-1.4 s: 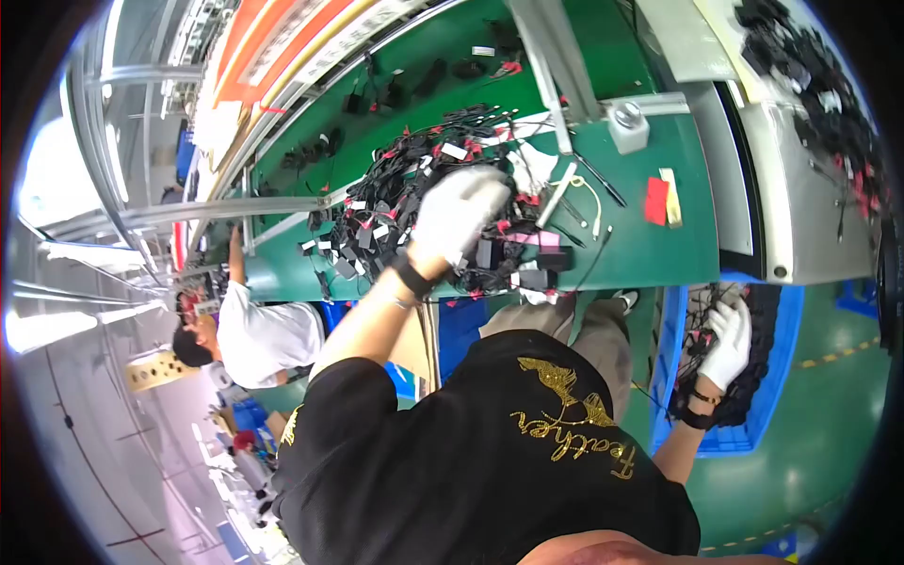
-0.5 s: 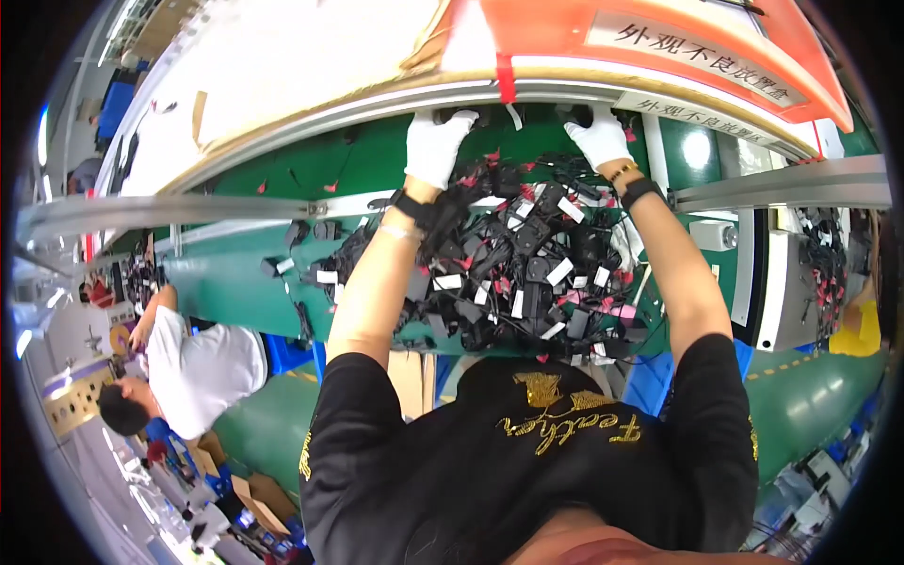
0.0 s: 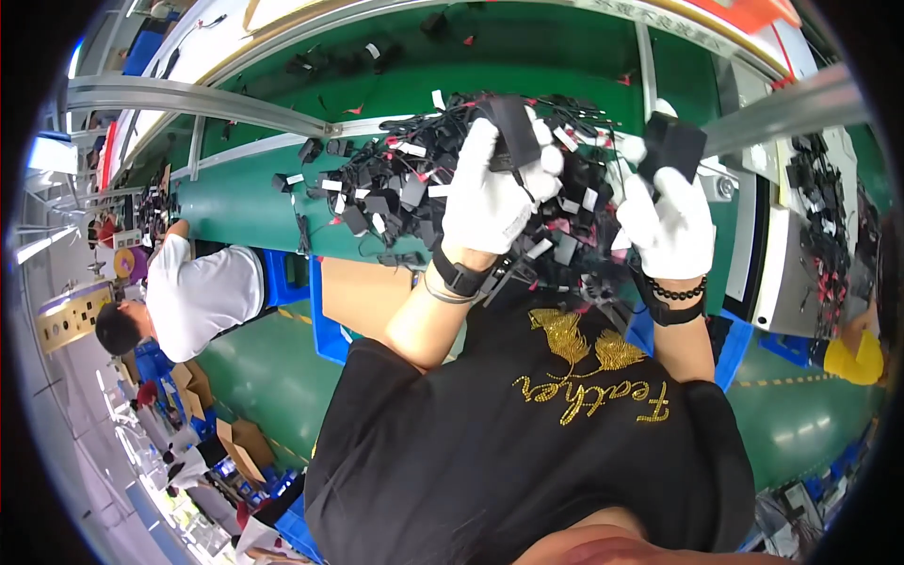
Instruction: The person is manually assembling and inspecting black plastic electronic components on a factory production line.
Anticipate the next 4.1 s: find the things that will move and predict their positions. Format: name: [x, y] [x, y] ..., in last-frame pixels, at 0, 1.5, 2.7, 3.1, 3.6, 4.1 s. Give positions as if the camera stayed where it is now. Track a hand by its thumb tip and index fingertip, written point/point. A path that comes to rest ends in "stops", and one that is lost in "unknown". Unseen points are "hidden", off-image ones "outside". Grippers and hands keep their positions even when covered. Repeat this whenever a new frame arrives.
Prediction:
black power adapter with cable: [511, 131] [607, 236] [600, 248] [615, 251] [608, 242] [598, 242]
black power adapter with cable: [672, 150] [637, 213] [626, 222] [649, 237] [653, 231] [646, 235]
left hand: [466, 118]/[523, 113] [603, 196]/[635, 189] [594, 211]/[618, 210] [601, 214]/[631, 214] [593, 202]/[622, 210] [554, 171]/[631, 167]
right hand: [656, 164]/[642, 119] [617, 254]/[637, 197] [602, 286]/[624, 215] [594, 275]/[622, 221] [604, 272]/[631, 212] [712, 254]/[717, 211]

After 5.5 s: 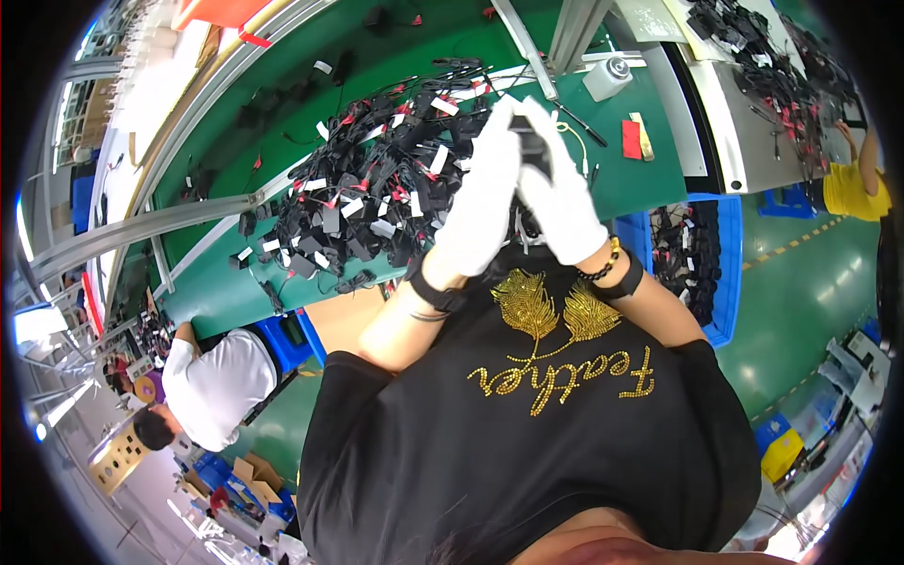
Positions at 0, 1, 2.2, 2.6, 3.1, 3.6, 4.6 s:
black power adapter with cable: [535, 153] [607, 203] hidden hidden hidden hidden hidden
left hand: [509, 148]/[510, 110] [679, 154]/[700, 133] [670, 283]/[670, 282] [683, 263]/[684, 256] [637, 288]/[638, 280] [549, 159]/[544, 162] [324, 106]/[323, 91]
right hand: [510, 171]/[525, 108] [584, 176]/[598, 144] [829, 371]/[838, 341] [741, 330]/[733, 336] [673, 286]/[679, 316] [713, 263]/[717, 265] [428, 33]/[427, 11]

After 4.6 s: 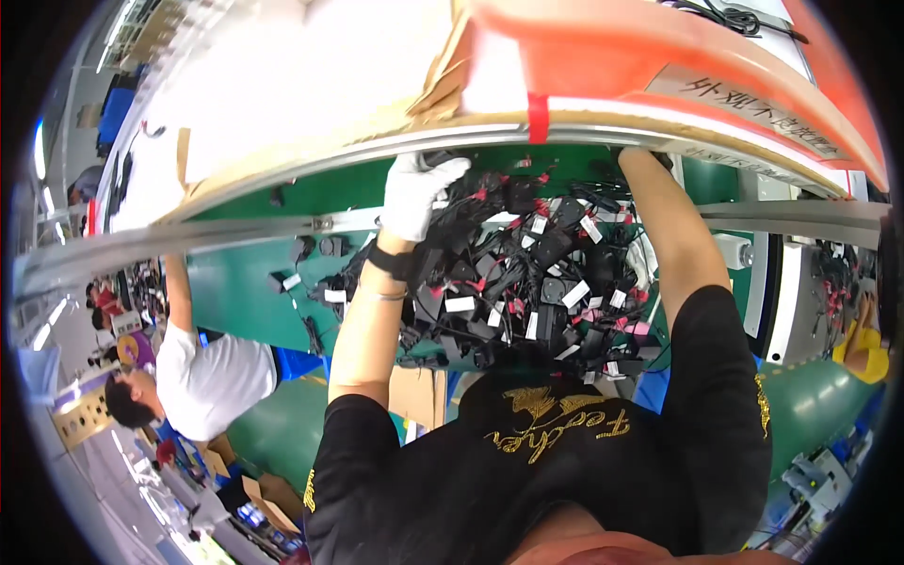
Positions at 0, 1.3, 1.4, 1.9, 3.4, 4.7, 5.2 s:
black power adapter with cable: [441, 160] [630, 396] [630, 395] [627, 391] [611, 404] [622, 377] [619, 378]
black power adapter with cable: hidden [684, 386] [683, 386] [674, 388] [650, 418] [665, 373] [666, 376]
left hand: [457, 165]/[454, 139] [645, 372]/[653, 361] [637, 367]/[652, 359] [636, 383]/[644, 347] [636, 422]/[650, 370] [649, 377]/[662, 357] [654, 393]/[644, 341]
right hand: [570, 103]/[578, 78] [665, 410]/[708, 344] [665, 410]/[707, 343] [653, 420]/[705, 348] [685, 418]/[676, 389] [671, 400]/[688, 358] [640, 413]/[696, 351]

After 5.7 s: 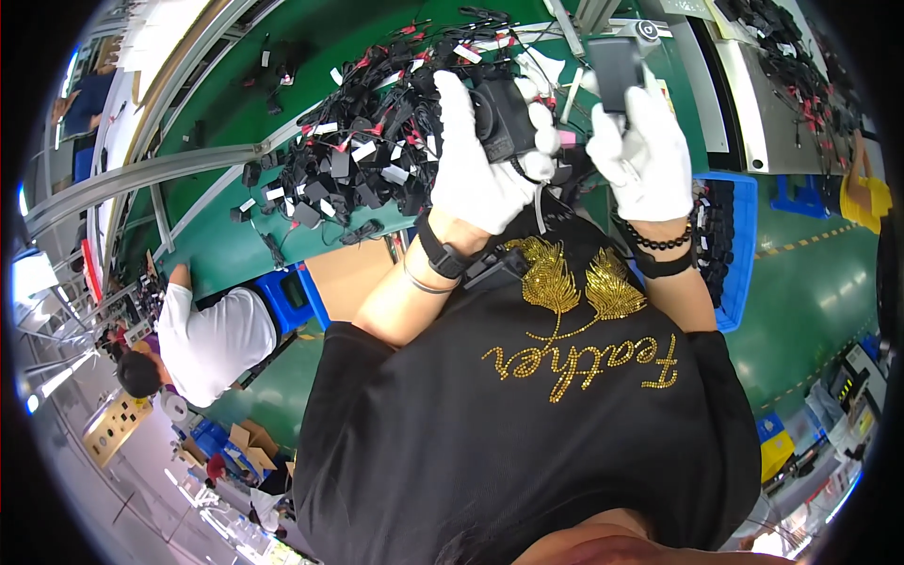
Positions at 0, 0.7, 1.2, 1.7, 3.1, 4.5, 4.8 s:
black power adapter with cable: [501, 117] [507, 105] [593, 32] [732, 28] [690, 253] hidden hidden
black power adapter with cable: [614, 71] [548, 85] [636, 34] [774, 55] [691, 277] hidden hidden
left hand: [441, 78]/[522, 92] [467, 68]/[528, 62] [443, 21]/[529, 20] [591, 90]/[626, 140] [655, 228]/[666, 231] [359, 40]/[356, 33] [296, 68]/[323, 43]
right hand: [631, 93]/[607, 65] [575, 110]/[569, 60] [634, 50]/[608, 22] [790, 73]/[754, 37] [685, 243]/[696, 271] outside [419, 12]/outside

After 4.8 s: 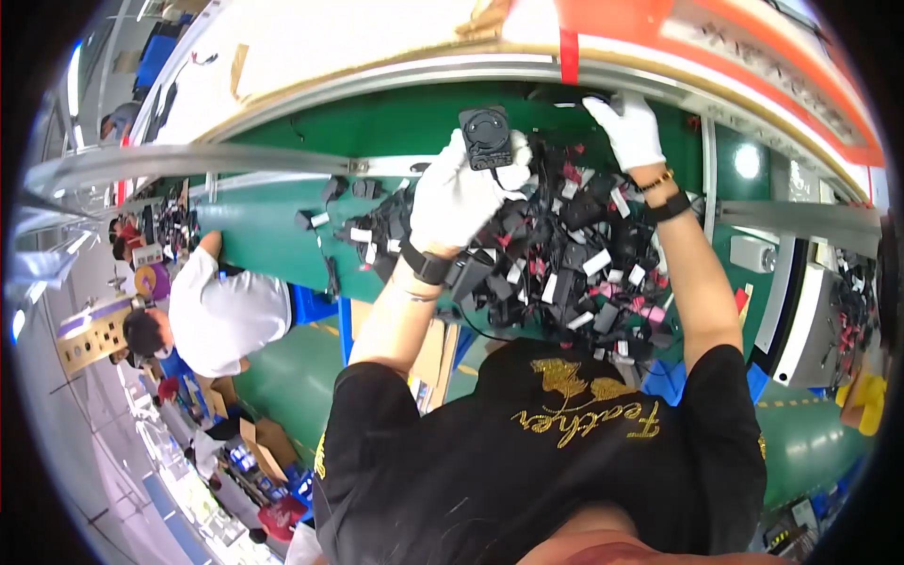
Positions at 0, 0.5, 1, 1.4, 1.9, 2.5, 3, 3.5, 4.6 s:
black power adapter with cable: [486, 137] [607, 309] [657, 343] [660, 360] [642, 346] [631, 395] [691, 328] hidden [726, 478]
black power adapter with cable: [607, 102] [691, 289] [724, 365] [721, 310] [695, 360] [673, 367] [711, 352] [729, 397] [732, 484]
left hand: [461, 136]/[501, 121] [582, 272]/[642, 265] [642, 304]/[686, 310] [655, 311]/[692, 356] [657, 385]/[663, 319] [646, 392]/[655, 376] [652, 407]/[698, 386] [740, 421]/[740, 400] [689, 417]/[691, 410]
right hand: [590, 110]/[600, 90] [727, 278]/[679, 262] [671, 386]/[773, 325] [714, 326]/[718, 277] [678, 382]/[721, 331] [681, 373]/[692, 331] [750, 352]/[720, 296] [746, 400]/[733, 354] [736, 494]/[735, 489]

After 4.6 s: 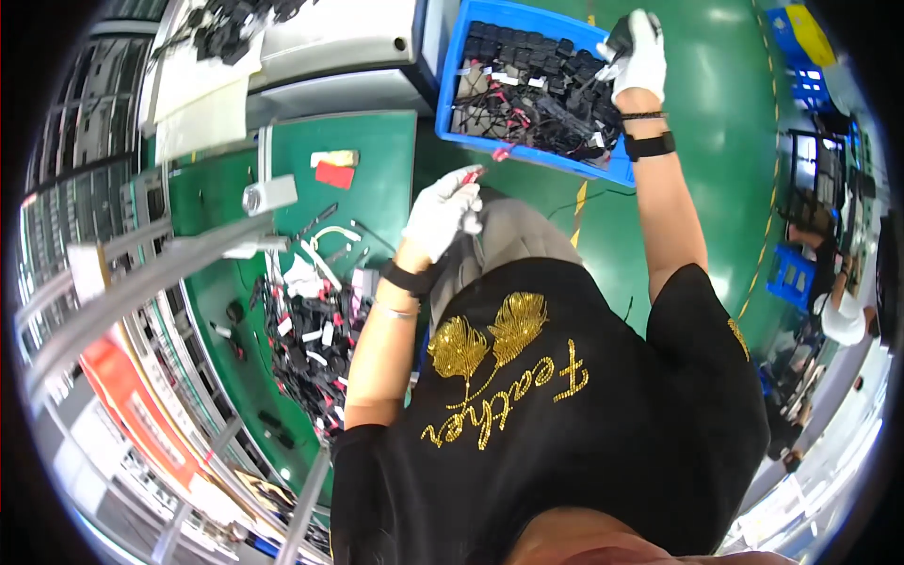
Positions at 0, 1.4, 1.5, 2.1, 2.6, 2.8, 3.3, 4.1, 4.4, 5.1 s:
black power adapter with cable: hidden hidden hidden hidden hidden [288, 478] [297, 401] [323, 394] [308, 364] [315, 384]
black power adapter with cable: hidden [229, 304] [229, 304] [231, 328] [234, 353] [247, 388] [284, 358] [312, 329] [293, 324] [297, 360]
left hand: [477, 190]/[482, 173] [319, 335]/[314, 325] [287, 383]/[284, 382] [288, 404]/[283, 412] [280, 442]/[274, 444] [288, 474]/[278, 479] [287, 421]/[269, 395] [301, 401]/[291, 367] [277, 376]/[286, 345] [335, 364]/[284, 366]
right hand: [639, 21]/[640, 17] [445, 89]/[441, 80] [356, 171]/[346, 162] [256, 269]/[251, 261] [241, 369]/[224, 351] [264, 399]/[221, 381] [270, 362]/[263, 342] [316, 352]/[301, 331] [296, 339]/[273, 319] [313, 382]/[267, 341]

